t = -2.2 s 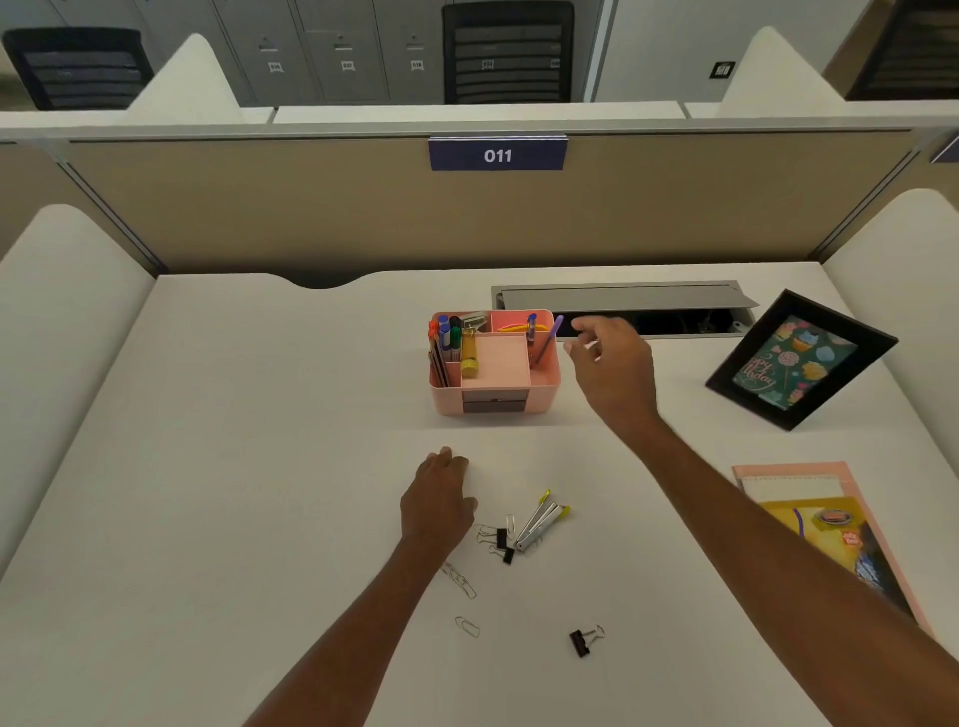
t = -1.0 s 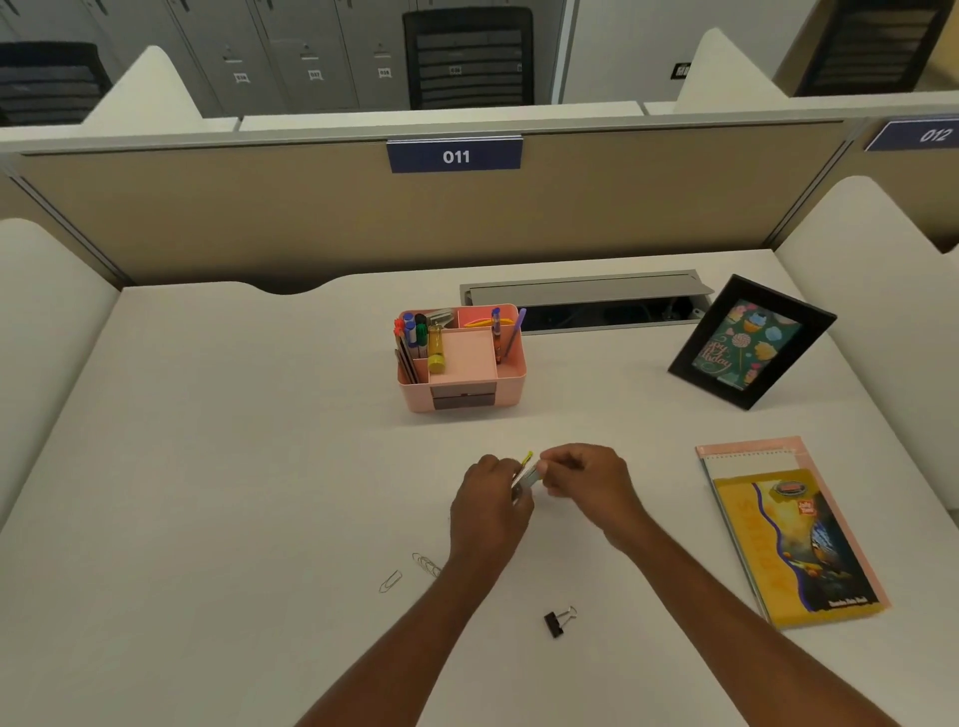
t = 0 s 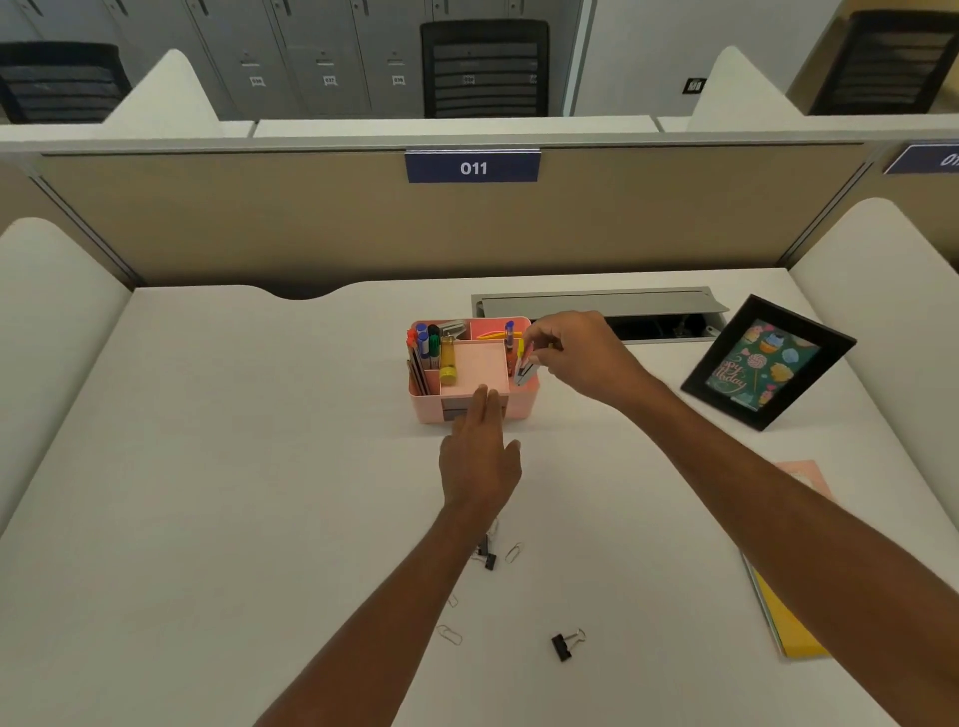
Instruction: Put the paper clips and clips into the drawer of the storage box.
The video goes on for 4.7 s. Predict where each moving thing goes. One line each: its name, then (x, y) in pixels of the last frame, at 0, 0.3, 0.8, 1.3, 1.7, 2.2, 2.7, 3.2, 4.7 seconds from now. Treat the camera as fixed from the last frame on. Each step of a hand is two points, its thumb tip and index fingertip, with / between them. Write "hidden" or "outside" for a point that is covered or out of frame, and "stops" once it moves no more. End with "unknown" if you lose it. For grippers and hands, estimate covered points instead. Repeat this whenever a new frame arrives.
small silver and yellow stapler: (526, 364) (519, 370) (514, 379) (516, 380) (514, 381) (515, 381) (515, 383) hidden (524, 386)
left hand: (516, 436)/(492, 385) (515, 443)/(494, 393) (514, 451)/(492, 400) (512, 449)/(496, 406) (512, 451)/(502, 429) (507, 452)/(501, 430) (508, 448)/(503, 431) (494, 436)/(492, 417) (450, 481)/(426, 449)
right hand: (536, 350)/(527, 351) (523, 365)/(516, 361) (520, 382)/(516, 372) (525, 381)/(516, 373) (519, 382)/(517, 376) (522, 382)/(517, 370) (522, 379)/(514, 370) (517, 370)/(514, 372) (471, 474)/(478, 422)

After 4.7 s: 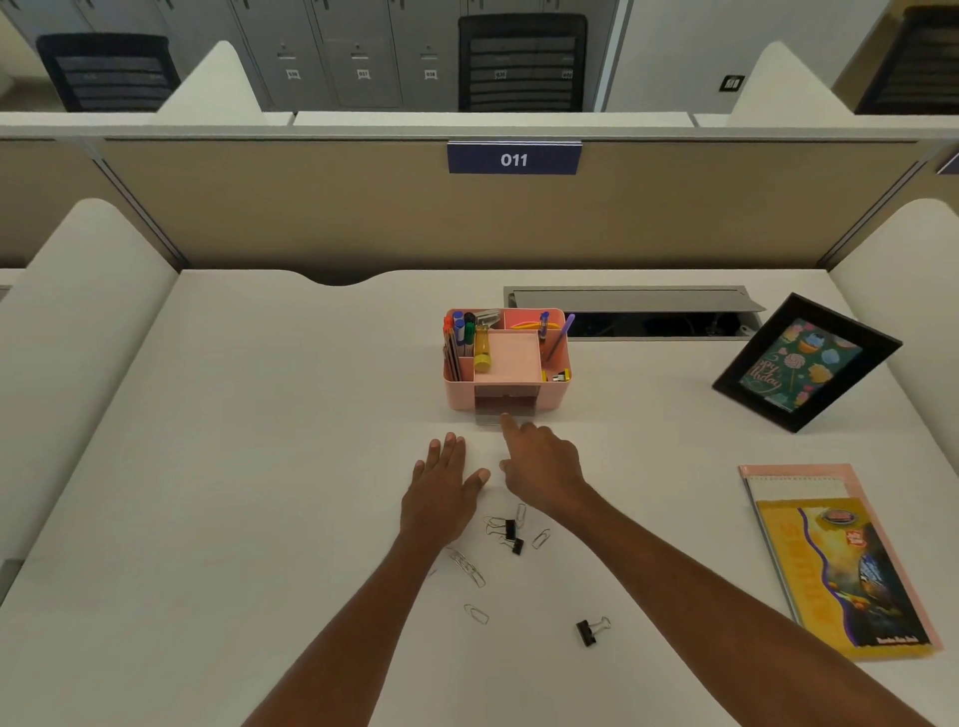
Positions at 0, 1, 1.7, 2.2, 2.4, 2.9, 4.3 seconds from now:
translucent gray drawer: (505, 408) (505, 429) stops
black binder clip: (587, 633) (587, 633) (587, 633) (586, 625) (574, 569) (501, 413) (506, 425)
left hand: (481, 466)/(457, 434) (474, 471)/(449, 443) (537, 610)/(540, 577) (548, 616)/(545, 589) (545, 610)/(543, 592) (547, 616)/(543, 593) (494, 542)/(499, 523)
right hand: (502, 460)/(509, 410) (510, 496)/(517, 444) (597, 642)/(579, 589) (595, 650)/(589, 629) (575, 581)/(574, 561) (501, 413)/(503, 407) (533, 546)/(538, 534)

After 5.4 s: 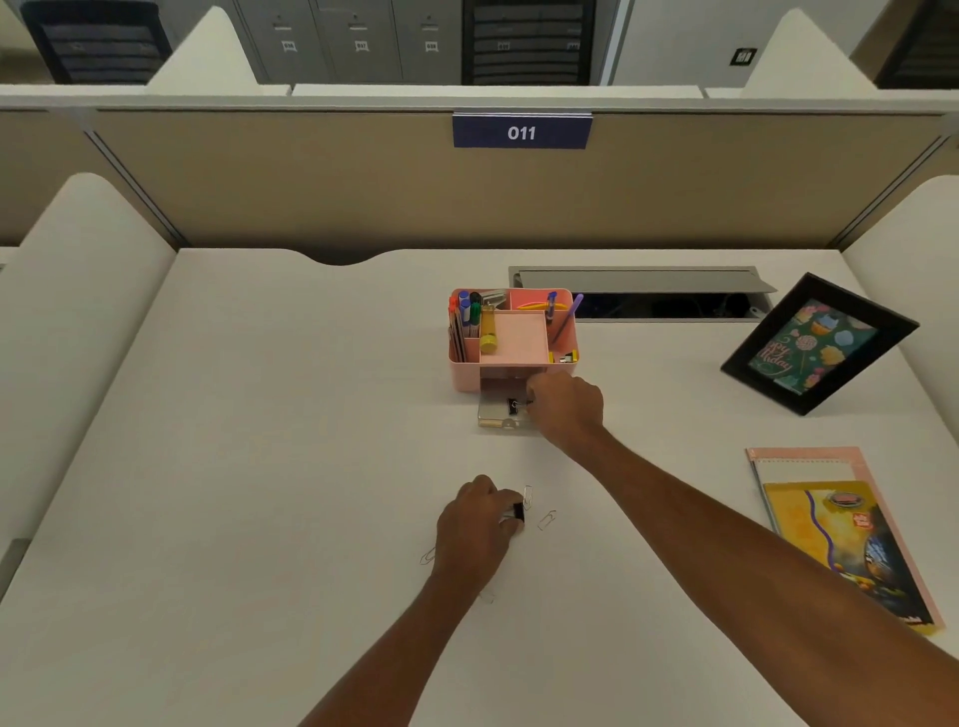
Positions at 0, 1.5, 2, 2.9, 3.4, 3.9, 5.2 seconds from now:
translucent gray drawer: (503, 411) (503, 411) (503, 411) (510, 392) (512, 385) (519, 386) hidden
clear plastic drawer: (508, 373) (508, 373) (508, 373) (508, 373) (508, 373) (517, 377) (515, 394)
black binder clip: (518, 511) (510, 398) (508, 396) hidden hidden hidden hidden
left hand: (517, 517)/(521, 495) (513, 398)/(506, 387) (517, 393)/(507, 390) (457, 384)/(473, 393) (460, 378)/(475, 379) (491, 401)/(490, 361) (489, 413)/(493, 357)
right hand: (539, 401)/(538, 400) (564, 500)/(568, 489) (546, 484)/(546, 478) (536, 424)/(543, 407) (530, 408)/(535, 386) (498, 406)/(511, 385) (497, 435)/(505, 413)

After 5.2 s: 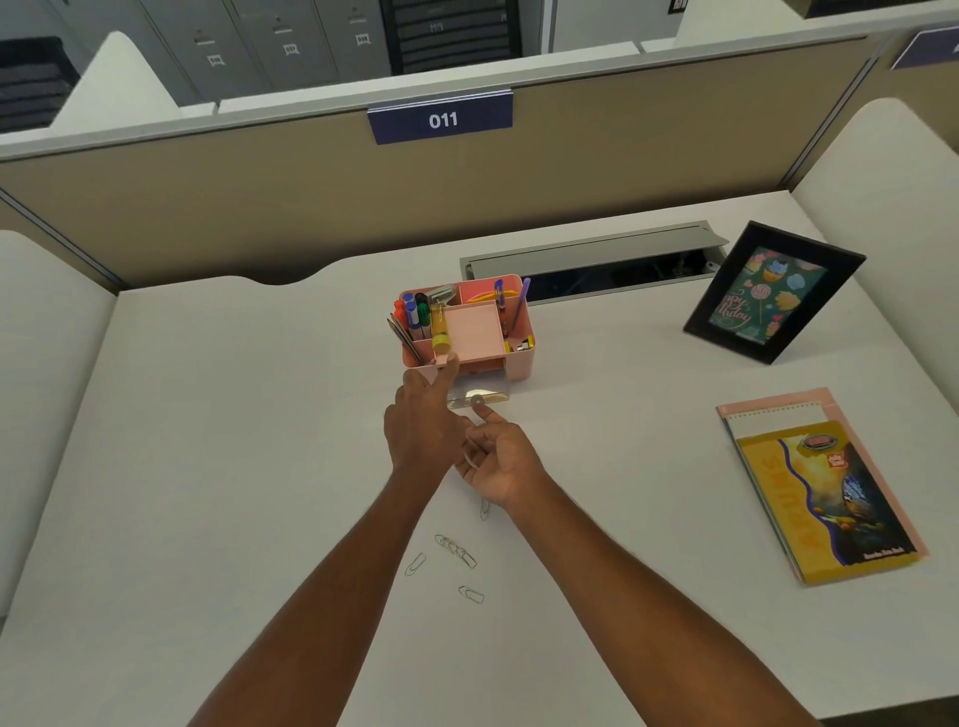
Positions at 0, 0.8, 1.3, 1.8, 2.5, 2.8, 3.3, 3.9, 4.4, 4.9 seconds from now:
silver paper clip: (526, 510) (526, 510) (526, 510) (525, 512) (524, 467) (523, 447) (523, 410) hidden hidden hidden
silver paper clip: (484, 510) (484, 510) (484, 510) (486, 505) hidden hidden hidden (485, 503) (487, 500) (475, 397)
left hand: (451, 413)/(447, 356) (442, 442)/(435, 407) (455, 467)/(454, 452) (485, 502)/(478, 510) (456, 568)/(475, 553) (455, 560)/(474, 548) (456, 553)/(472, 537) (463, 543)/(479, 525) (472, 508)/(479, 506) (471, 394)/(473, 387)
right hand: (463, 434)/(469, 410) (506, 421)/(509, 375) (535, 463)/(522, 446) (545, 515)/(543, 516) (566, 515)/(555, 528) (551, 516)/(545, 519) (536, 417)/(539, 422) (484, 375)/(490, 378) (520, 463)/(519, 468) (533, 547)/(522, 534)

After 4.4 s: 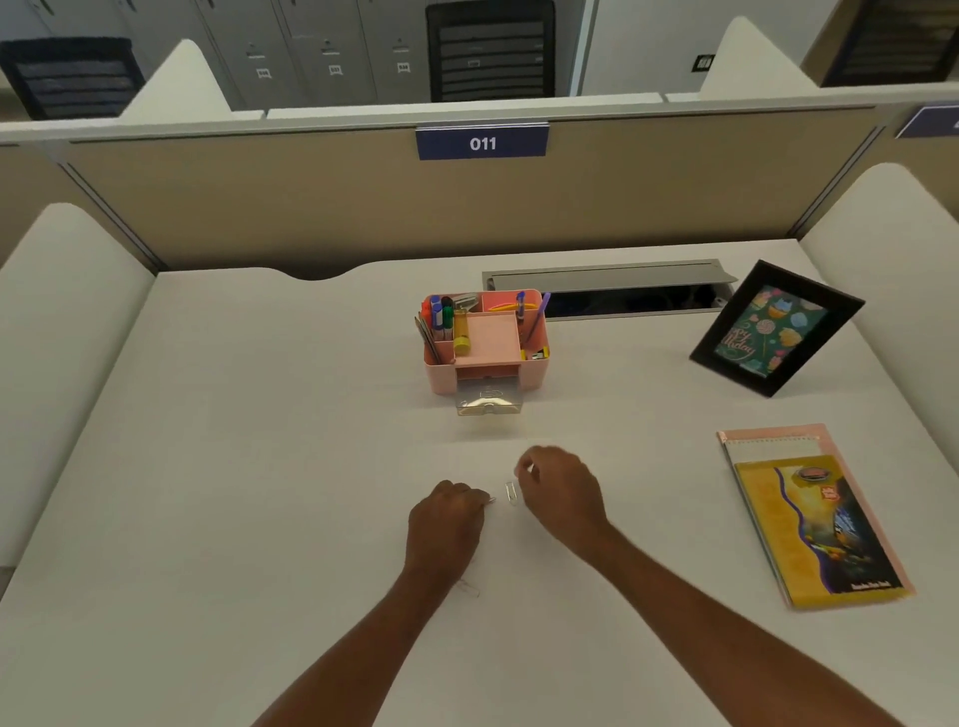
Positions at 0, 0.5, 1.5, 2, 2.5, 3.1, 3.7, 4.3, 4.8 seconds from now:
silver paper clip: (491, 499) (491, 397) (501, 385) hidden hidden hidden hidden hidden hidden
silver paper clip: (511, 492) (502, 493) (502, 493) (509, 454) (498, 387) hidden hidden hidden hidden
silver paper clip: (448, 536) (448, 536) (448, 536) (448, 536) (448, 536) (449, 534) (460, 496) (461, 477) hidden
silver paper clip: (468, 554) (468, 554) (468, 554) (468, 554) (468, 554) (468, 554) (468, 554) (483, 528) (495, 508)
silver paper clip: (458, 542) (458, 542) (458, 542) (458, 542) (458, 542) (458, 542) (458, 542) (471, 518) (491, 496)
left hand: (477, 505)/(484, 503) (488, 393)/(490, 387) (488, 381)/(489, 384) (479, 407)/(480, 394) (442, 489)/(446, 487) (442, 524)/(445, 522) (447, 498)/(446, 503) (440, 488)/(441, 491) (420, 512)/(436, 501)
right hand: (527, 465)/(525, 471) (532, 549)/(523, 534) (535, 531)/(529, 527) (523, 454)/(524, 467) (506, 377)/(507, 389) (512, 388)/(517, 385) (483, 502)/(493, 506) (524, 568)/(503, 556) (546, 547)/(531, 540)

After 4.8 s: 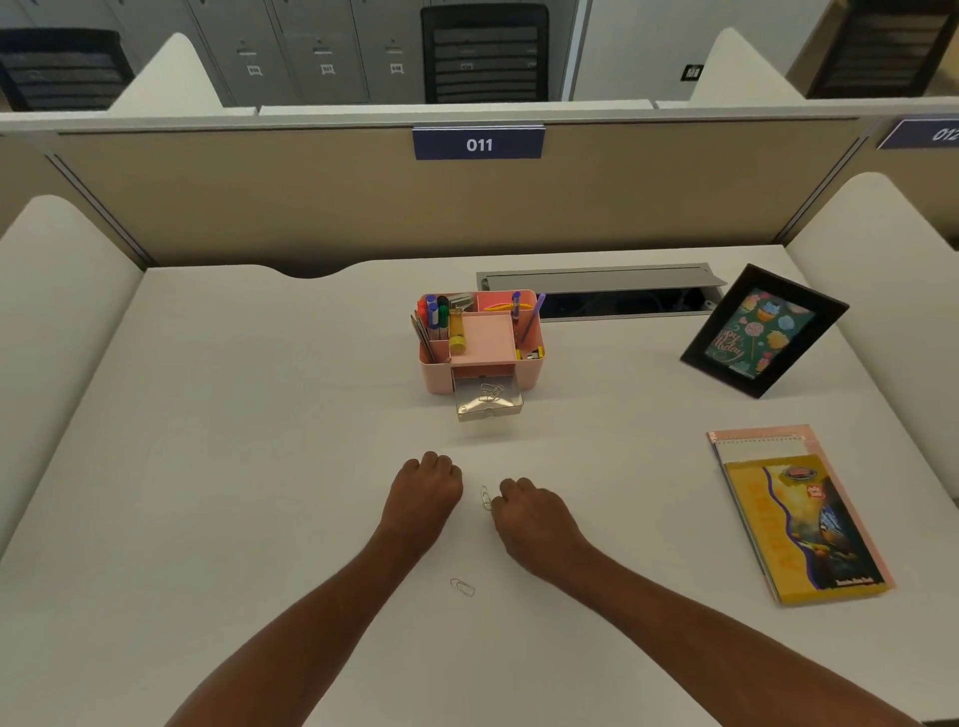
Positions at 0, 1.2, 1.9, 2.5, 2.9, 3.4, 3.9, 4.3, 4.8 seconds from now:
silver paper clip: (489, 507) (501, 507) (506, 506) (517, 433) (506, 384) (497, 390) hidden hidden hidden
left hand: (414, 511)/(431, 500) (477, 376)/(475, 382) (479, 384)/(476, 384) (453, 428)/(451, 433) (489, 484)/(473, 469) (481, 494)/(479, 484) (472, 490)/(464, 492) (463, 491)/(465, 491) (460, 520)/(457, 526)
right hand: (539, 545)/(525, 538) (521, 507)/(520, 513) (525, 510)/(521, 513) (527, 440)/(526, 444) (516, 383)/(513, 398) (512, 383)/(515, 383) (515, 373)/(515, 374) (497, 474)/(493, 473) (516, 505)/(507, 512)

